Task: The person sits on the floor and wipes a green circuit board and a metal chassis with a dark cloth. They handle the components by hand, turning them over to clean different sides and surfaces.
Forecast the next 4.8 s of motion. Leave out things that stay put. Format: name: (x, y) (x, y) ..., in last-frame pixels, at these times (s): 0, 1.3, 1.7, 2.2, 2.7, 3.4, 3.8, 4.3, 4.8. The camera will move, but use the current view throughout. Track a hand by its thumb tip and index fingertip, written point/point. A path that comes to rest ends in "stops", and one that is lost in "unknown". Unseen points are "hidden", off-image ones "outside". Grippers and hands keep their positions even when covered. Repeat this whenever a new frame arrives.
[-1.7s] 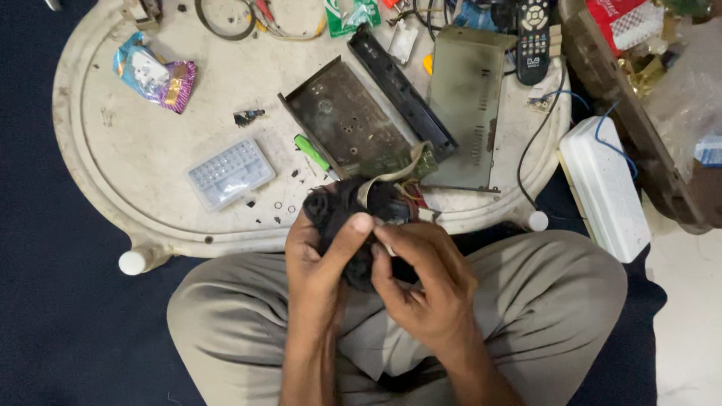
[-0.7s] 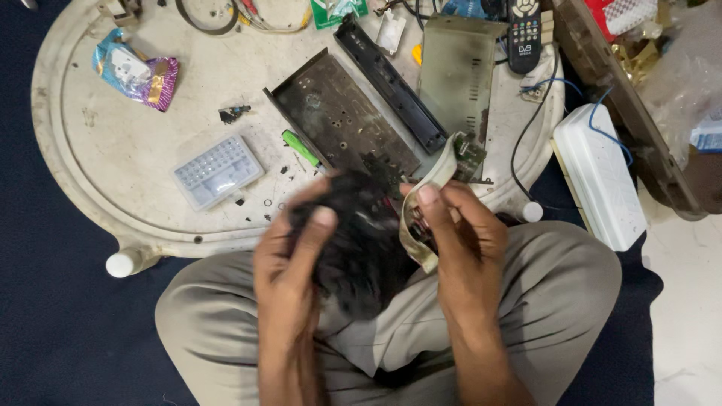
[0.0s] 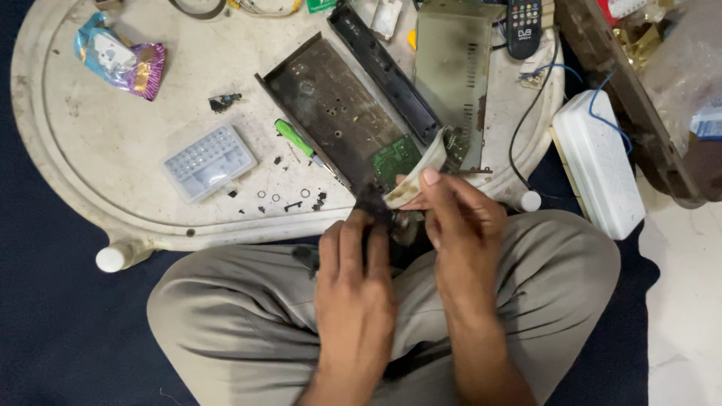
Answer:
dark cloth: (370, 220) (385, 243) (387, 226) (321, 234) (356, 209) (356, 191) (367, 199) (372, 197) (352, 217)
green circuit boards with ribbon cable: (415, 189) (421, 187) (410, 191) (407, 200) (394, 204) (383, 198) (382, 190) (385, 192) (393, 188)
left hand: (384, 265)/(379, 217) (368, 233)/(362, 206) (378, 214)/(380, 179) (264, 210)/(249, 194) (362, 212)/(368, 172) (345, 207)/(346, 160) (356, 219)/(362, 176) (358, 213)/(360, 175) (312, 206)/(327, 172)
right hand: (433, 180)/(415, 185) (451, 164)/(431, 147) (404, 204)/(401, 182) (424, 178)/(407, 170) (395, 205)/(380, 189) (388, 207)/(373, 182) (390, 198)/(377, 176) (396, 200)/(381, 172) (419, 194)/(401, 155)

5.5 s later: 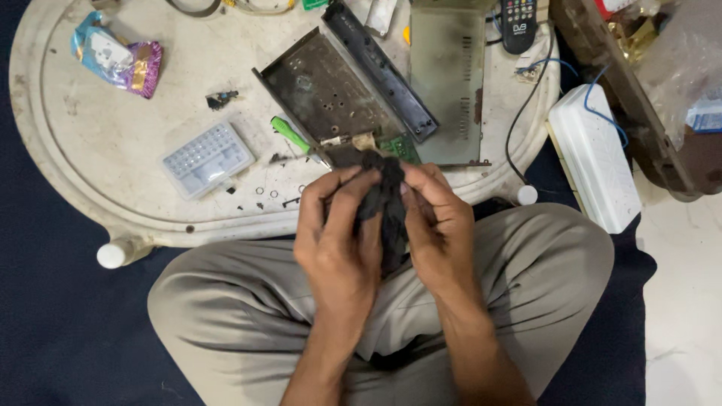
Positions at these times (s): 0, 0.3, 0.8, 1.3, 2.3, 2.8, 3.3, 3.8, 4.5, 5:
dark cloth: (381, 209) (393, 201) (378, 199) (348, 210) (378, 208) (378, 203) (338, 200) (384, 212) (373, 202) (377, 214)
left hand: (373, 202)/(369, 172) (380, 211)/(382, 173) (378, 208)/(367, 175) (317, 191)/(305, 169) (379, 202)/(374, 175) (364, 182)/(360, 162) (313, 193)/(303, 171) (382, 213)/(388, 180) (367, 198)/(369, 165) (379, 213)/(378, 183)
right hand: (402, 192)/(392, 166) (411, 198)/(401, 167) (405, 195)/(390, 169) (402, 188)/(390, 155) (398, 192)/(383, 168) (395, 184)/(380, 160) (409, 185)/(390, 143) (401, 189)/(404, 144) (391, 197)/(391, 153) (399, 202)/(392, 155)

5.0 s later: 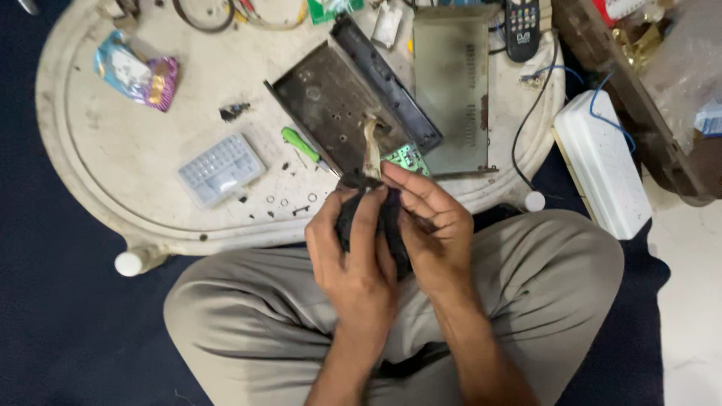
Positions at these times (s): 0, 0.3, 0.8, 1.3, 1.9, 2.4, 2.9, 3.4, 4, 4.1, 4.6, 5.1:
dark cloth: (378, 223) (351, 205) (355, 203) (388, 214) (393, 216) (387, 221) (383, 205) (377, 214) (395, 212) (394, 212) stops
green circuit boards with ribbon cable: (377, 164) (390, 167) (391, 171) (403, 156) (399, 158) (398, 160) (387, 150) (387, 160) (392, 151) (394, 154) (393, 151) (382, 158)
left hand: (381, 223)/(378, 194) (332, 182)/(326, 165) (351, 204)/(328, 173) (380, 215)/(380, 183) (387, 220)/(383, 194) (392, 213)/(382, 192) (384, 205)/(379, 181) (391, 207)/(378, 190) (387, 190)/(380, 168) (390, 197)/(383, 173) (385, 197)/(372, 172) (387, 204)/(381, 175)
right hand: (401, 212)/(394, 168) (405, 201)/(409, 156) (409, 202)/(400, 174) (415, 194)/(413, 172) (417, 198)/(411, 179) (416, 204)/(416, 183) (411, 207)/(409, 188) (416, 197)/(419, 165) (411, 204)/(410, 175) (412, 201)/(408, 173) (403, 207)/(403, 178) (404, 202)/(400, 176)

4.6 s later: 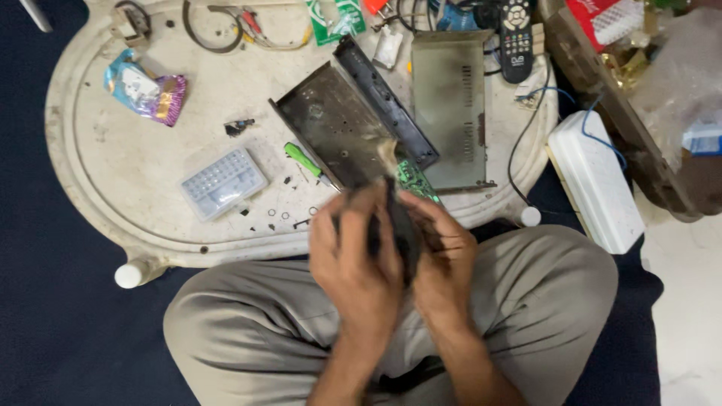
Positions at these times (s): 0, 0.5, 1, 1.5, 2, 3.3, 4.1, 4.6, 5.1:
dark cloth: (393, 228) (391, 230) (383, 232) (360, 241) (378, 220) (381, 226) (349, 219) (384, 209) (389, 210)
green circuit boards with ribbon cable: (395, 169) (384, 176) (378, 179) (385, 186) (377, 178) (384, 179) (383, 188) (380, 165) (380, 166)
left hand: (387, 215)/(374, 192) (389, 223)/(383, 195) (378, 218)/(371, 189) (334, 219)/(336, 200) (369, 230)/(364, 194) (376, 238)/(367, 193) (348, 231)/(335, 194) (383, 230)/(377, 182) (400, 236)/(386, 191)
right hand: (405, 224)/(404, 195) (405, 219)/(401, 194) (400, 233)/(397, 203) (407, 220)/(407, 188) (402, 219)/(390, 185) (399, 218)/(396, 192) (409, 204)/(402, 173) (409, 201)/(401, 180) (409, 203)/(399, 173)

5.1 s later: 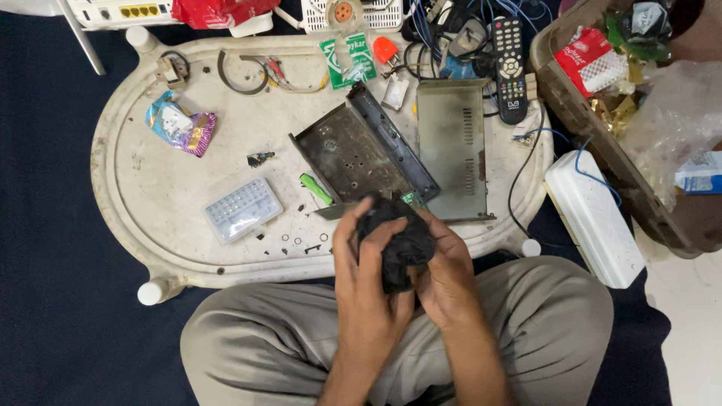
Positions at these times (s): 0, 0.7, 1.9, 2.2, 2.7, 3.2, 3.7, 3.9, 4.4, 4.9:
dark cloth: (397, 241) (401, 255) (384, 236) (386, 251) (324, 247) (353, 260) (402, 253) (404, 247) (362, 246) (407, 242)
green circuit boards with ribbon cable: (389, 203) (390, 211) (412, 222) (406, 207) (394, 230) (400, 221) (393, 201) (392, 199) (403, 220) (411, 202)
left hand: (407, 266)/(395, 223) (392, 265)/(389, 228) (383, 264)/(375, 219) (386, 278)/(378, 240) (312, 250)/(283, 230) (345, 241)/(328, 218) (392, 249)/(383, 216) (391, 259)/(385, 213) (366, 248)/(336, 227) (420, 249)/(398, 221)
right hand: (416, 237)/(407, 210) (419, 238)/(407, 218) (406, 247)/(402, 233) (428, 225)/(427, 204) (418, 228)/(415, 209) (419, 220)/(415, 205) (411, 227)/(408, 212) (415, 233)/(412, 214) (419, 223)/(417, 210) (427, 231)/(421, 206)

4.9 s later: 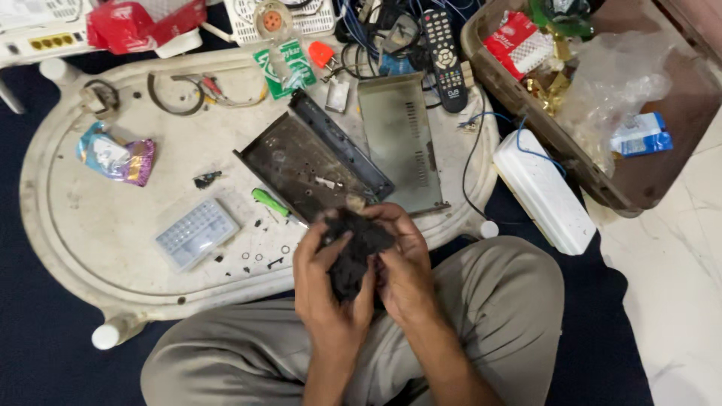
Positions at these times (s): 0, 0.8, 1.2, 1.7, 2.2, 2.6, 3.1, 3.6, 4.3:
dark cloth: (355, 248) (348, 252) (347, 255) (330, 245) (279, 260) (315, 260) (326, 237) (323, 246) (265, 251)
green circuit boards with ribbon cable: (357, 208) (338, 213) (338, 207) (333, 205) (336, 233) (337, 216) (325, 199) (333, 218) (311, 228)
left hand: (371, 253)/(341, 229) (354, 256)/(332, 226) (356, 261)/(344, 225) (339, 257)/(313, 221) (282, 258)/(259, 235) (323, 268)/(295, 238) (335, 251)/(315, 219) (332, 245)/(320, 231) (268, 243)/(257, 234)
right hand: (374, 234)/(369, 209) (364, 240)/(361, 215) (361, 239)/(365, 218) (363, 234)/(357, 215) (369, 215)/(343, 192) (362, 222)/(345, 187) (366, 210)/(333, 183) (382, 185)/(339, 180) (336, 248)/(327, 208)

